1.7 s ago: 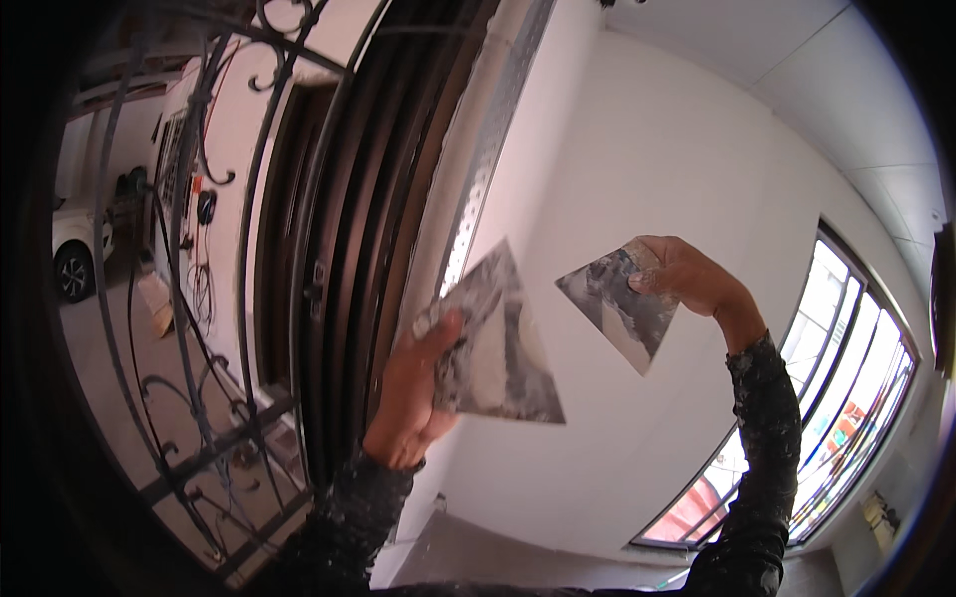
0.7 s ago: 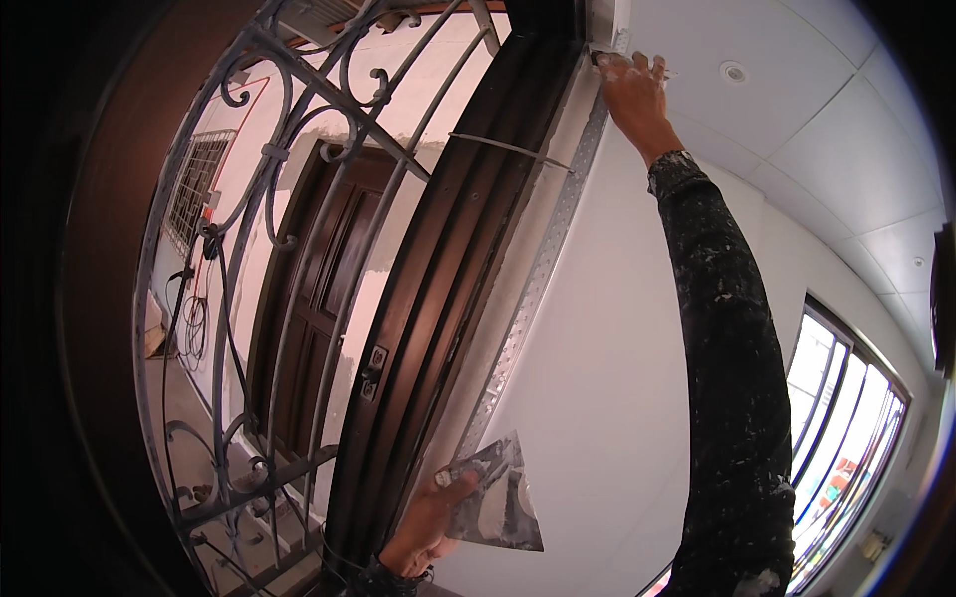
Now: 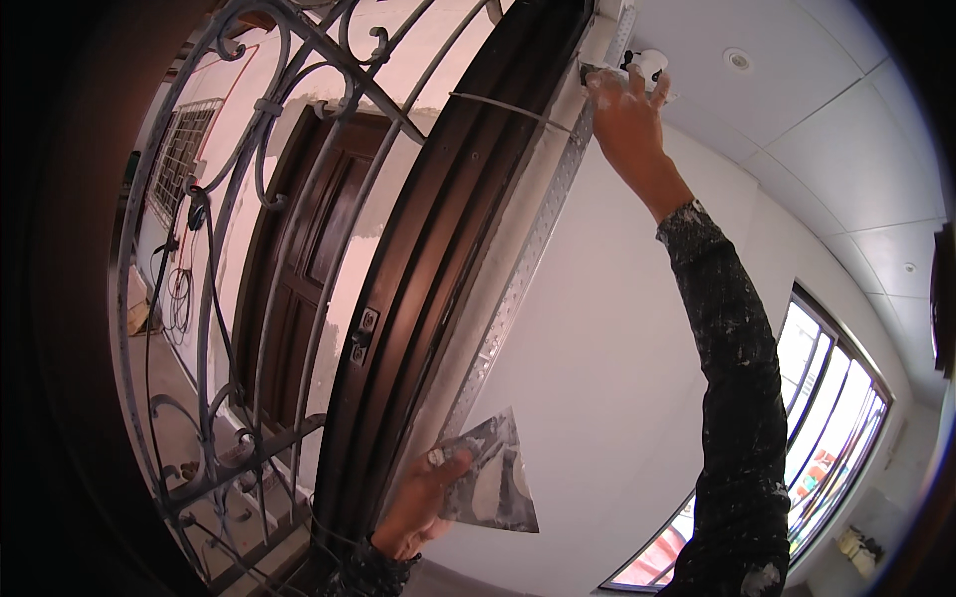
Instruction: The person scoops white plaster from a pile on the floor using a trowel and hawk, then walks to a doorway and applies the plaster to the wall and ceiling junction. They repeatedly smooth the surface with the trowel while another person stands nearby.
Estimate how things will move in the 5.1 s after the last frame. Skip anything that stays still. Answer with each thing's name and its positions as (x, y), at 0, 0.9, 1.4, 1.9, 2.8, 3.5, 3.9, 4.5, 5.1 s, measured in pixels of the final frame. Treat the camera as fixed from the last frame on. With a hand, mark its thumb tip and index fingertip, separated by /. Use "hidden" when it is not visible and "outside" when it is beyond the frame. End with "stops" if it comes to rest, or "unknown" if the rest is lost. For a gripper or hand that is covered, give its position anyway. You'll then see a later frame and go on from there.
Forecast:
metal putty knife loaded with plaster: (488, 478) (511, 457) (513, 469) (498, 460) (509, 466) stops
metal putty knife with plaster-smeared edge: (596, 76) (568, 403) (648, 314) (710, 181) (615, 117) (630, 77) (649, 45) (621, 109) (636, 114)
left hand: (467, 452)/(483, 445) (480, 435)/(497, 417) (484, 454)/(492, 432) (480, 439)/(487, 426) (496, 439)/(496, 440) stops
right hand: (610, 102)/(595, 77) (601, 439)/(570, 430) (673, 324)/(664, 293) (723, 214)/(692, 194) (619, 94)/(611, 83) (635, 57)/(629, 48) (665, 34)/(664, 26) (628, 87)/(621, 68) (636, 96)/(630, 69)

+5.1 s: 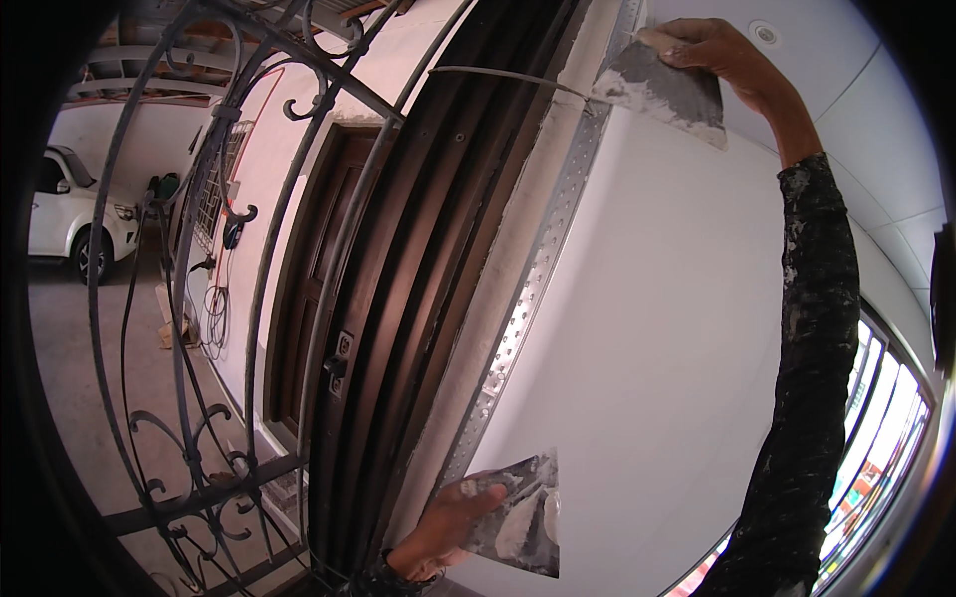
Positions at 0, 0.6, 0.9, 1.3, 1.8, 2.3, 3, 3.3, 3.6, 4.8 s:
metal putty knife loaded with plaster: (518, 515) (523, 520) (520, 518) (517, 523) (510, 513) (521, 513) (525, 478) (531, 477) stops
metal putty knife with plaster-smeared edge: (666, 87) (634, 80) (641, 73) (651, 56) (676, 22) (682, 337) (680, 238) (659, 81) (641, 87) (643, 73)
left hand: (503, 486)/(511, 482) (508, 491)/(516, 487) (505, 491)/(511, 486) (503, 492)/(505, 491) (485, 492)/(494, 478) (506, 487)/(510, 482) (501, 462)/(506, 438) (508, 458)/(515, 446) (512, 461)/(521, 451) (511, 461)/(522, 453)
right hand: (663, 63)/(652, 38) (628, 49)/(621, 40) (636, 44)/(629, 34) (647, 30)/(640, 22) outside (703, 304)/(681, 269) (713, 216)/(696, 195) (678, 46)/(668, 38) (640, 51)/(634, 45) (641, 37)/(642, 37)

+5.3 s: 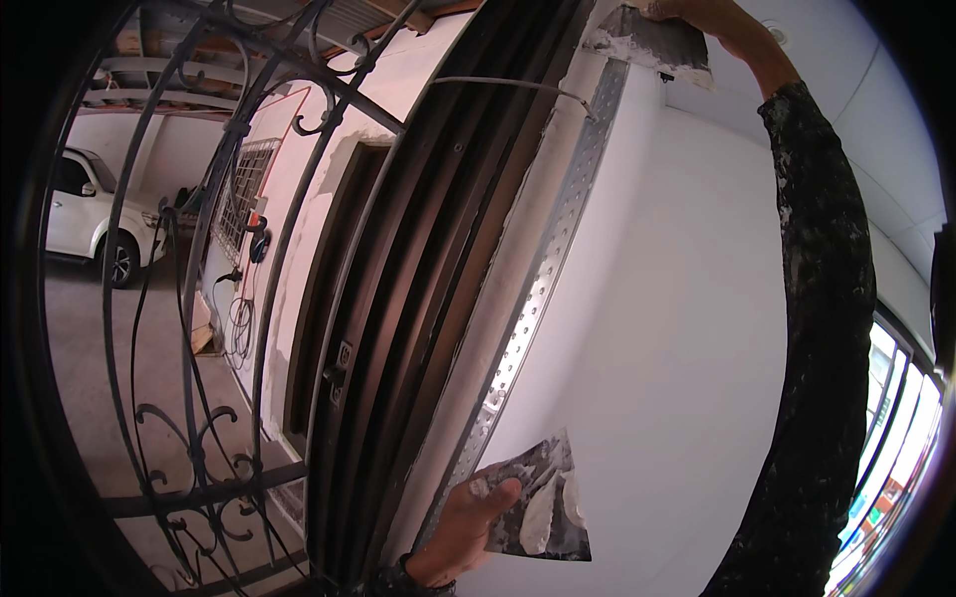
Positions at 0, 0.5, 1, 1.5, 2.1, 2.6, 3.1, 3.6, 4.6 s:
metal putty knife loaded with plaster: (539, 503) (539, 505) (527, 499) (543, 517) (452, 590) (448, 590) (469, 585) outside outside
metal putty knife with plaster-smeared edge: (651, 42) (658, 19) (742, 187) (583, 499) hidden hidden hidden hidden hidden
left hand: (513, 479)/(530, 469) (514, 479)/(528, 469) (508, 477)/(515, 458) (528, 496)/(531, 487) (429, 582)/(428, 567) (423, 584)/(428, 572) (449, 579)/(458, 561) (352, 594)/(375, 582) outside
right hand: (652, 14)/(646, 8) outside (771, 161)/(750, 148) (591, 476)/(575, 467) unknown

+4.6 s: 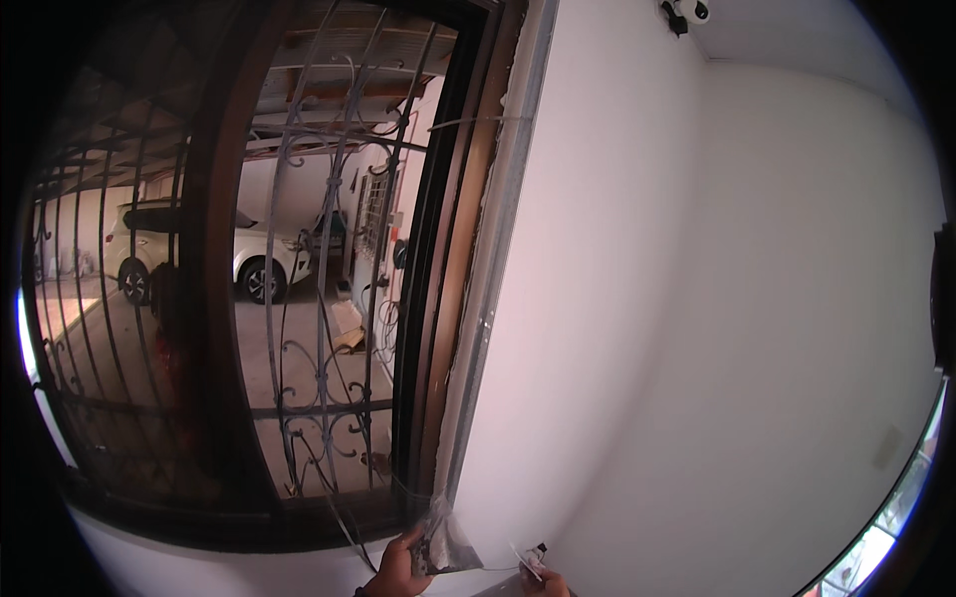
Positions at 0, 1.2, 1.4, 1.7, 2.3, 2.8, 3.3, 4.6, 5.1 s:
metal putty knife loaded with plaster: (444, 543) (482, 549) (472, 530) (419, 506) (398, 512) (386, 509) (392, 513) (367, 504) (377, 507)
metal putty knife with plaster-smeared edge: hidden (508, 496) (484, 478) (437, 451) (416, 457) (404, 455) (413, 460) (392, 454) (405, 456)
bent metal wire clip: (478, 119) (478, 119) (478, 119) (478, 119) (473, 117) (480, 95) (476, 89) (523, 68) (523, 66)
left hand: (425, 526)/(439, 515) (457, 531)/(477, 528) (449, 517)/(465, 509) (392, 493)/(405, 484) (369, 490)/(380, 487) (361, 494)/(374, 488) (365, 490)/(380, 484) (345, 477)/(343, 491) (353, 479)/(360, 491)

